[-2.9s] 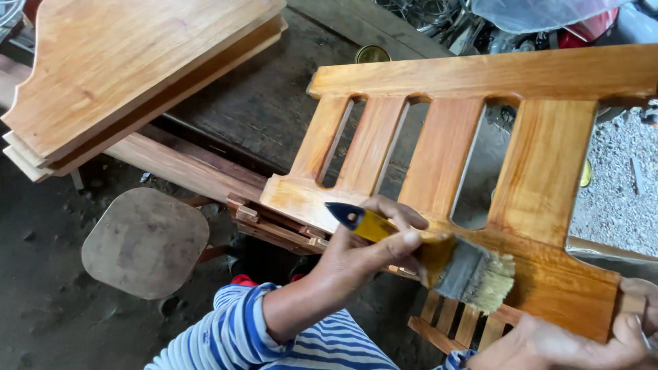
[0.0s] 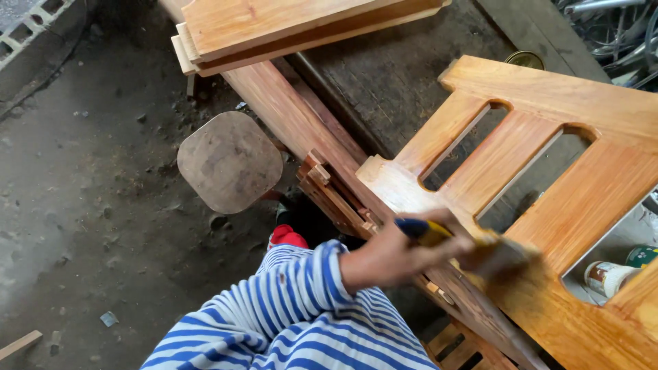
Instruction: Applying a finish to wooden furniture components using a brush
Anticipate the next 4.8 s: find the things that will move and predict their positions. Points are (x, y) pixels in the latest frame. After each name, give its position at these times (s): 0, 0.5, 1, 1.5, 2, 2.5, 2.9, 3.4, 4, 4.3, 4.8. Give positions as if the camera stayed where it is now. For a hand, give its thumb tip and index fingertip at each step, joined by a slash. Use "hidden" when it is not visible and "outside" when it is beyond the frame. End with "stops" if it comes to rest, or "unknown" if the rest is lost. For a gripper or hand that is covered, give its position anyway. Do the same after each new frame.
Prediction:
paintbrush with yellow and blue handle: (463, 245) (341, 174) (478, 244) (464, 206) (548, 290) (601, 216) (522, 283) (558, 223) (595, 330) (646, 264) (554, 158)
slatted wooden furniture panel: hidden hidden (550, 231) (518, 226) (505, 226) (478, 229) (477, 228) (476, 224) (478, 221) (474, 220) (465, 221)
left hand: (468, 243)/(467, 243) (347, 167)/(346, 166) (484, 247)/(477, 242) (469, 212)/(462, 197) (544, 313)/(562, 296) (600, 232)/(603, 226) (517, 302)/(525, 294) (558, 237)/(567, 228) (603, 351)/(596, 338) (653, 277)/(652, 266) (572, 152)/(560, 143)

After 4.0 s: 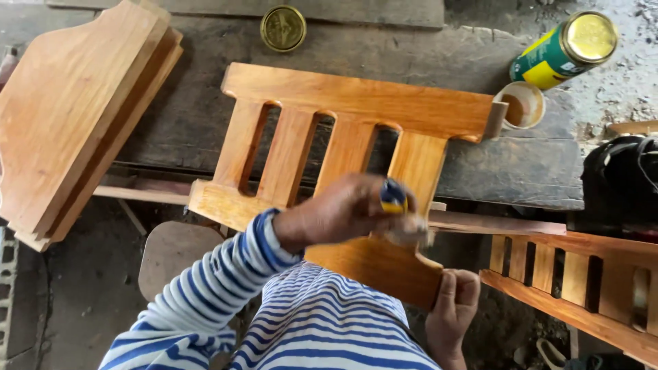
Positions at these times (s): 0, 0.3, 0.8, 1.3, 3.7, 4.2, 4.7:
paintbrush with yellow and blue handle: (401, 211) (404, 120) (329, 82) (345, 88) (219, 102) (226, 106) (224, 143)
slatted wooden furniture panel: (344, 170) (344, 171) (344, 175) (353, 175) hidden hidden (370, 164)
left hand: (410, 225)/(414, 215) (417, 127)/(413, 117) (332, 68)/(321, 69) (330, 77)/(338, 78) (223, 96)/(219, 98) (228, 97)/(228, 99) (231, 146)/(237, 152)

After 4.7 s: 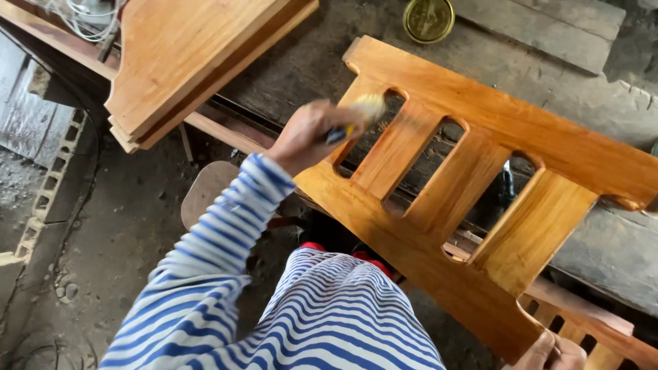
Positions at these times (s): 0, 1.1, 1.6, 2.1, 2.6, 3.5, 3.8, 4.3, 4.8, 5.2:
paintbrush with yellow and blue handle: (353, 121) (312, 163) (338, 77) (304, 144) (358, 63) (326, 70) (297, 115) (308, 127) (347, 200) (332, 150)
slatted wooden furniture panel: (463, 187) (439, 175) (432, 169) (434, 170) (428, 171) (432, 171) (430, 170) (430, 167) (420, 168) (421, 168)
left hand: (360, 127)/(359, 135) (314, 177)/(322, 170) (339, 85)/(341, 89) (302, 157)/(310, 154) (363, 72)/(362, 68) (325, 62)/(330, 66) (292, 107)/(291, 109) (304, 117)/(302, 121) (345, 195)/(345, 195) (331, 142)/(331, 148)
right hand: (555, 327)/(541, 334) (522, 301)/(512, 305) (507, 280)/(499, 286) (509, 275)/(498, 279) (503, 273)/(497, 280) (503, 272)/(496, 279) (501, 271)/(495, 278) (501, 271)/(494, 278) (497, 270)/(487, 273) (497, 272)/(487, 271)

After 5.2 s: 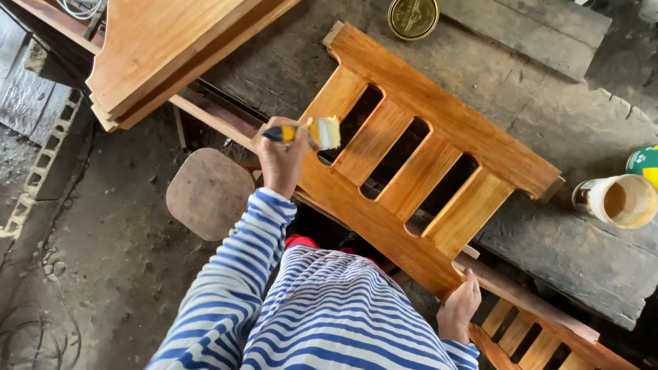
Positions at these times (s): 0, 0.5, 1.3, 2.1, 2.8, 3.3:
paintbrush with yellow and blue handle: (303, 134) (288, 149) (292, 108) (263, 142) (319, 150) (244, 178)
left hand: (303, 125)/(303, 131) (295, 150)/(293, 152) (290, 100)/(286, 101) (260, 135)/(256, 138) (315, 142)/(310, 142) (232, 169)/(241, 172)
right hand: (470, 269)/(461, 268) (470, 270)/(459, 267) (469, 268)/(462, 265) (466, 269)/(458, 270) (468, 268)/(465, 288) (477, 277)/(467, 279)

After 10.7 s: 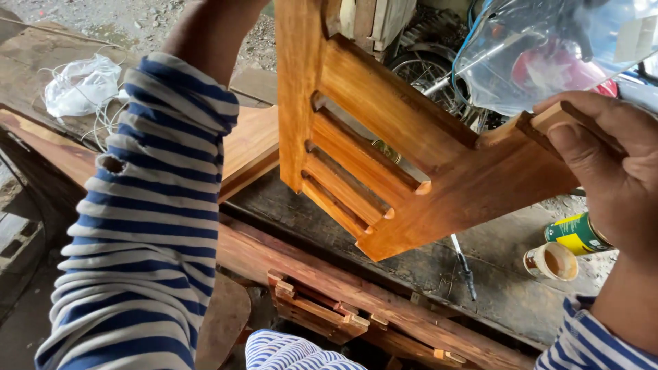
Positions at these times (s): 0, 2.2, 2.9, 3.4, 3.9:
paintbrush with yellow and blue handle: hidden hidden hidden (266, 90) (257, 219)
slatted wooden furniture panel: (396, 139) (441, 123) (442, 133) (417, 180) (433, 250)

